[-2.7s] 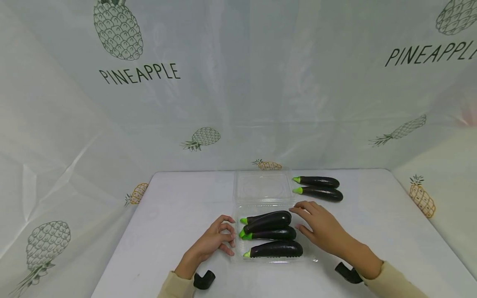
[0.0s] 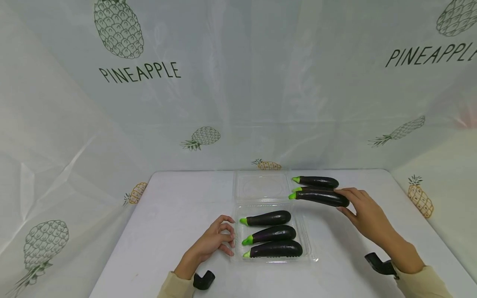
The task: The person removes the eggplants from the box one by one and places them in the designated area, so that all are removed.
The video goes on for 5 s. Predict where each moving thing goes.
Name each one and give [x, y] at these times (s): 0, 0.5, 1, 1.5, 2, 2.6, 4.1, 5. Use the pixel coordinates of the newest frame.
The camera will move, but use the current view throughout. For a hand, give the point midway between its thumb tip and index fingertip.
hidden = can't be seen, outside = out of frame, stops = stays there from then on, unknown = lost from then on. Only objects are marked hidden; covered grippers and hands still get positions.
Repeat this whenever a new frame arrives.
dark purple eggplant: [320, 196] [329, 196] [327, 203] [322, 203] stops
right hand: [342, 203] [353, 203] [348, 210] [341, 208] [339, 205] [339, 203] [335, 206] [290, 236]

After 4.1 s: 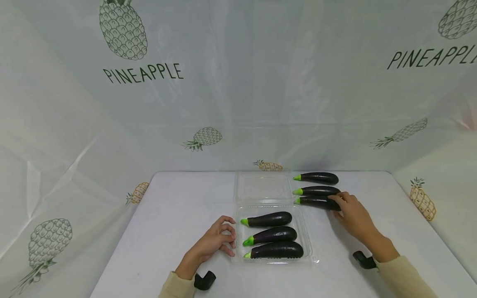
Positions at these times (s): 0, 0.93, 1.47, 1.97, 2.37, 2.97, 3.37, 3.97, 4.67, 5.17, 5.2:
dark eggplant with pale stem: [276, 250] [276, 250] [275, 250] [275, 250] [275, 251] [274, 250] [275, 246] [290, 229] [321, 212] [337, 209] [337, 209]
right hand: [336, 207] [291, 237] [288, 252] [290, 255] [291, 255] [291, 255] [293, 249] [310, 231] [342, 217] [358, 215] [358, 215]

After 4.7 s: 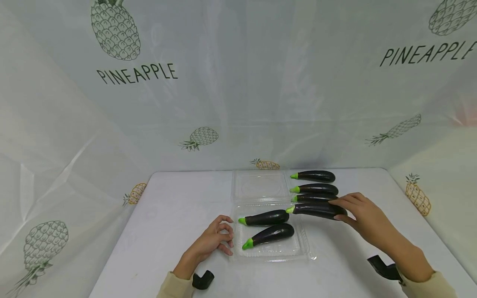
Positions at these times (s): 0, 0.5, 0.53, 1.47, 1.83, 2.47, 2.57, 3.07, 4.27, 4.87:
dark eggplant with pale stem: [317, 209] [333, 206] [333, 206] [325, 213] [323, 211] stops
right hand: [338, 214] [353, 212] [354, 212] [344, 216] [342, 213] [338, 209] [338, 208] [337, 211] [291, 229] [285, 239]

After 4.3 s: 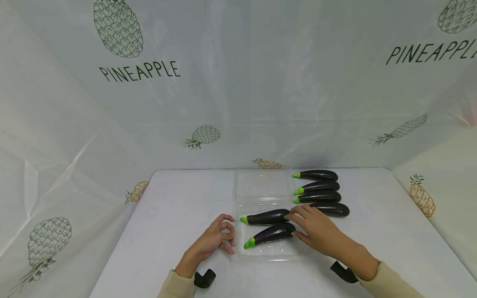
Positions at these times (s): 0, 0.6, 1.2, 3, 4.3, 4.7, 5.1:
dark purple eggplant: [271, 233] [271, 234] [272, 236] [318, 214] [339, 218] [333, 221] [329, 220]
right hand: [293, 229] [287, 238] [285, 239] [337, 218] [358, 225] [351, 226] [349, 226]

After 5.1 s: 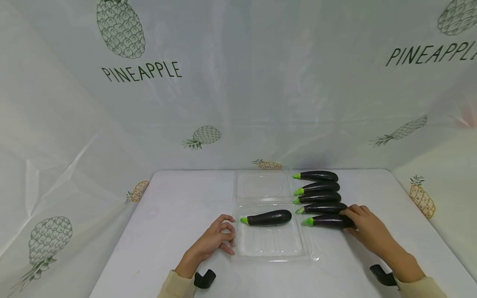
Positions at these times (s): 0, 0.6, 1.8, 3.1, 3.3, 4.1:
dark purple eggplant: [268, 218] [268, 218] [268, 218] [268, 226] [269, 227] [305, 210]
right hand: [349, 226] [346, 225] [294, 222] [283, 230] [285, 230] [323, 215]

